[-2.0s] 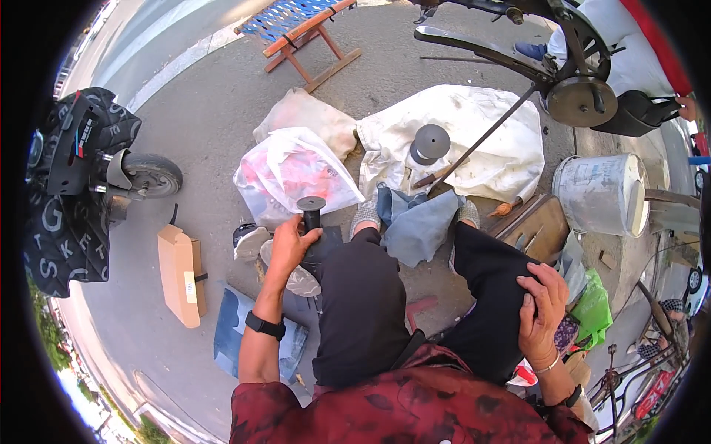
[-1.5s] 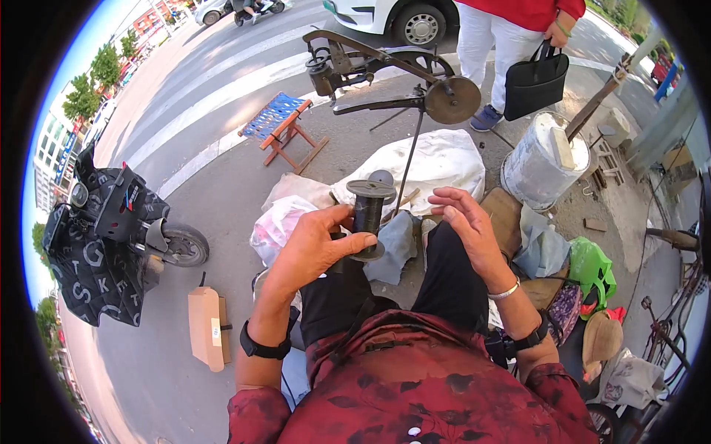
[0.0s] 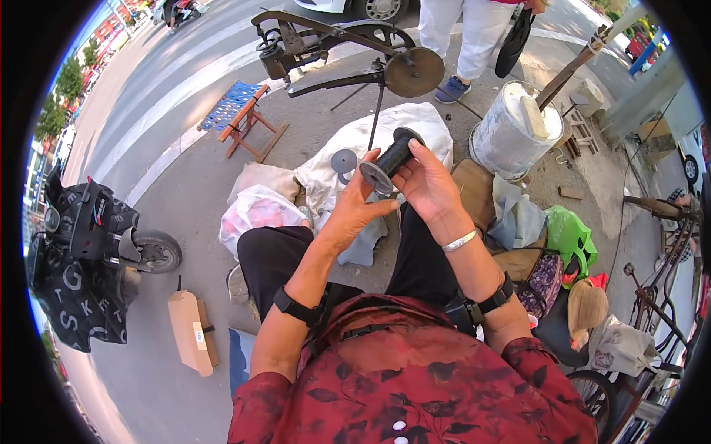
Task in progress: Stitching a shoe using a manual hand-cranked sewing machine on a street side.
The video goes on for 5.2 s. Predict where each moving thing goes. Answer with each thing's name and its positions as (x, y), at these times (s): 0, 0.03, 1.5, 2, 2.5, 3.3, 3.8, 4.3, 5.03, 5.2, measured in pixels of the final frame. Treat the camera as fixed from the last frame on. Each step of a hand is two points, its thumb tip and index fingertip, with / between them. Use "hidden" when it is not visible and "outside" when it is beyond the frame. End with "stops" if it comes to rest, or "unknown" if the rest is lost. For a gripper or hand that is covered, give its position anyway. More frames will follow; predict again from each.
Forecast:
black thread spool: (392, 160) (391, 160) hidden hidden hidden (341, 191) stops
thin strand of sewing thread: hidden hidden (349, 127) (351, 153) (351, 159) (324, 131) (315, 127) (365, 206) (379, 161) (341, 134)
left hand: (392, 203)/(377, 162) (397, 201)/(386, 163) (323, 145)/(334, 150) (318, 173)/(330, 176) (324, 180)/(334, 183) (286, 214)/(289, 210) (288, 218)/(288, 211) (289, 217)/(290, 213) (299, 215)/(299, 211) (297, 216)/(298, 212)
right hand: (416, 142)/(403, 138) (415, 142)/(400, 138) (352, 419)/outside (337, 387)/(223, 420) (322, 405)/(238, 430) (364, 65)/(363, 62) (349, 63)/(345, 62) (444, 206)/(446, 206) (468, 126)/(467, 121) (387, 77)/(390, 73)

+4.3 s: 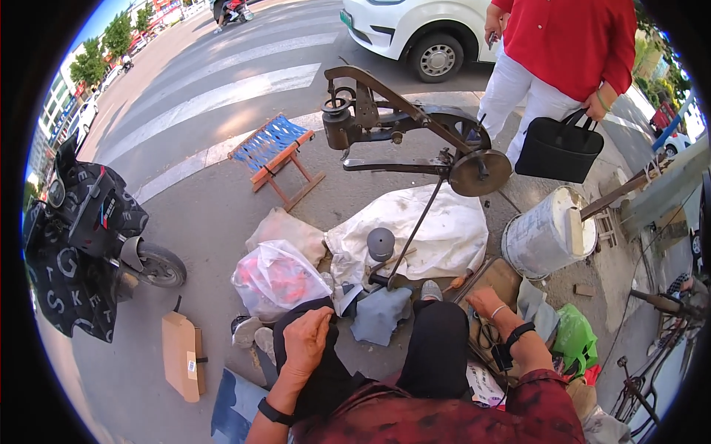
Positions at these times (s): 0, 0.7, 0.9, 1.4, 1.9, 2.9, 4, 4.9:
thin strand of sewing thread: (400, 303) (429, 271) (399, 239) (410, 272) (347, 306) (395, 227) (380, 328) (386, 337)
left hand: (329, 318)/(330, 313) (339, 317)/(340, 312) (338, 317)/(339, 313) (333, 314)/(333, 310) (342, 309)/(342, 302) (322, 240)/(333, 234) (368, 336)/(361, 333) (376, 341)/(371, 339)
right hand: (469, 304)/(471, 304) (517, 238)/(515, 231) (457, 180)/(457, 170) (484, 246)/(479, 248) (548, 273)/(554, 257) (471, 215)/(457, 220) (395, 327)/(396, 325) (388, 340)/(386, 327)

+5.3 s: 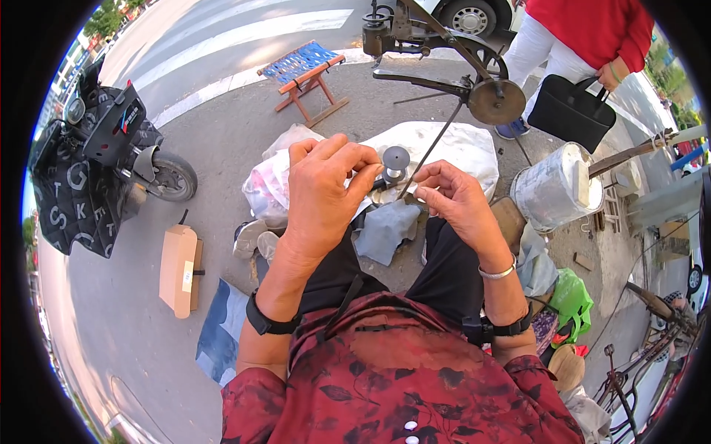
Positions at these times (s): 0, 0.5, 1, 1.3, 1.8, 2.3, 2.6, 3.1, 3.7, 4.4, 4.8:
thin strand of sewing thread: (398, 178) (399, 179) (386, 165) (406, 166) (421, 163) (433, 151) (439, 121) (438, 59) (445, 34) stops
left hand: (377, 171)/(372, 168) (390, 177)/(384, 172) (383, 169)/(375, 169) (407, 169)/(401, 166) (423, 162)/(406, 165) (418, 137)/(422, 129) (434, 114)/(433, 115) (420, 51)/(417, 57) (423, 40)/(419, 34) stops
right hand: (419, 185)/(419, 174) (405, 186)/(404, 183) (439, 174)/(452, 136) (407, 170)/(400, 153) (422, 172)/(420, 168) (441, 150)/(439, 152) (437, 131)/(436, 132) (454, 70)/(456, 69) (471, 36)/(471, 31) (463, 30)/(462, 25) (468, 37)/(467, 25)

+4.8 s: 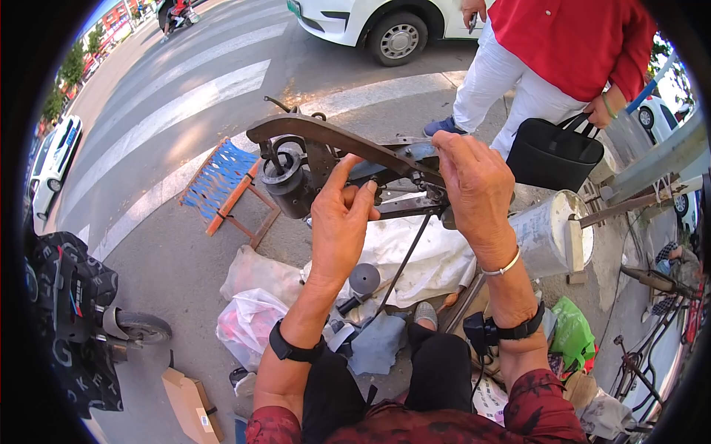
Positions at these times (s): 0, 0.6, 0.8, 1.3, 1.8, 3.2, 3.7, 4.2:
thin strand of sewing thread: (400, 162) (396, 166) (390, 164) (374, 198) (383, 219) (377, 189) (392, 206) (382, 196)
left hand: (373, 186)/(363, 157) (378, 183)/(370, 157) (378, 177)/(377, 167) (343, 220)/(345, 210) (361, 245)/(358, 237) (352, 194)/(348, 194) (385, 223)/(382, 226) (370, 204)/(366, 205)
right hand: (440, 156)/(438, 138) (423, 165)/(420, 151) (411, 162)/(407, 152) (407, 175)/(409, 150) (402, 215)/(405, 211) (396, 189)/(403, 196) (395, 194)/(403, 200) (396, 195)/(403, 200)

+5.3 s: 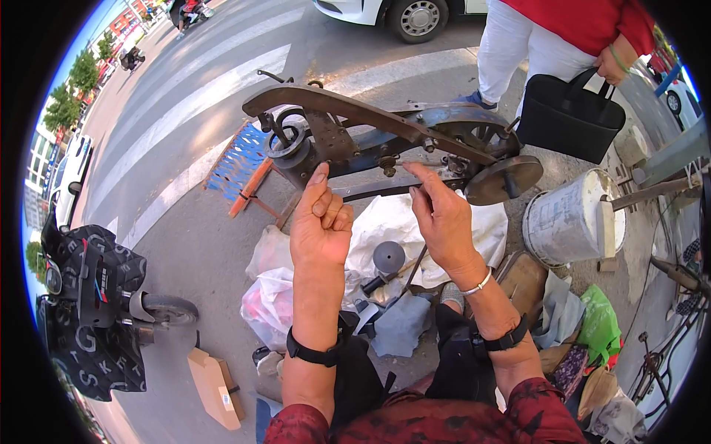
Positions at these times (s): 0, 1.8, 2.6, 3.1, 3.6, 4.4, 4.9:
thin strand of sewing thread: (364, 165) (263, 298) (312, 267) (306, 203) (323, 207) (325, 189) (334, 159)
left hand: (320, 176)/(322, 163) (229, 305)/(233, 292) (298, 262)/(296, 267) (270, 210)/(271, 213) (299, 229)/(304, 226) (312, 206)/(307, 185) (325, 159)/(321, 148)
right hand: (416, 195)/(412, 168) (311, 302)/(318, 299) (322, 280)/(324, 274) (338, 198)/(340, 194) (340, 179)/(343, 178) (336, 174)/(339, 173) (333, 166)/(337, 168)

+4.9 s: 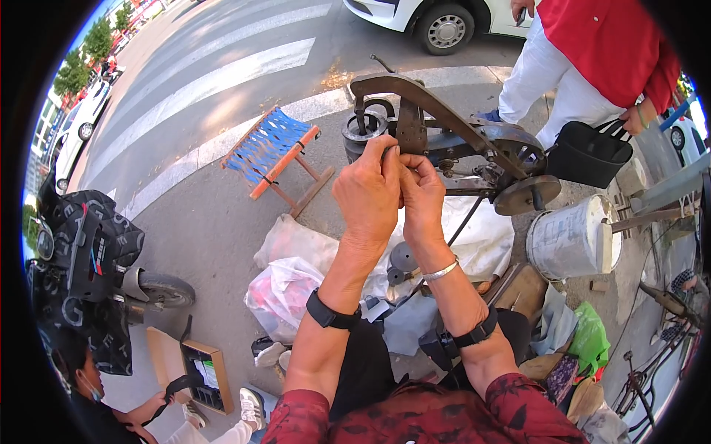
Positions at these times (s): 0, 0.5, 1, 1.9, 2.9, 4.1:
thin strand of sewing thread: (398, 154) (395, 96) (439, 6) hidden (375, 99) (404, 29)
left hand: (393, 152)/(390, 142) (394, 57)/(393, 56) outside unknown
right hand: (395, 160)/(395, 163) (386, 148)/(389, 112) (458, 58)/(455, 36) unknown

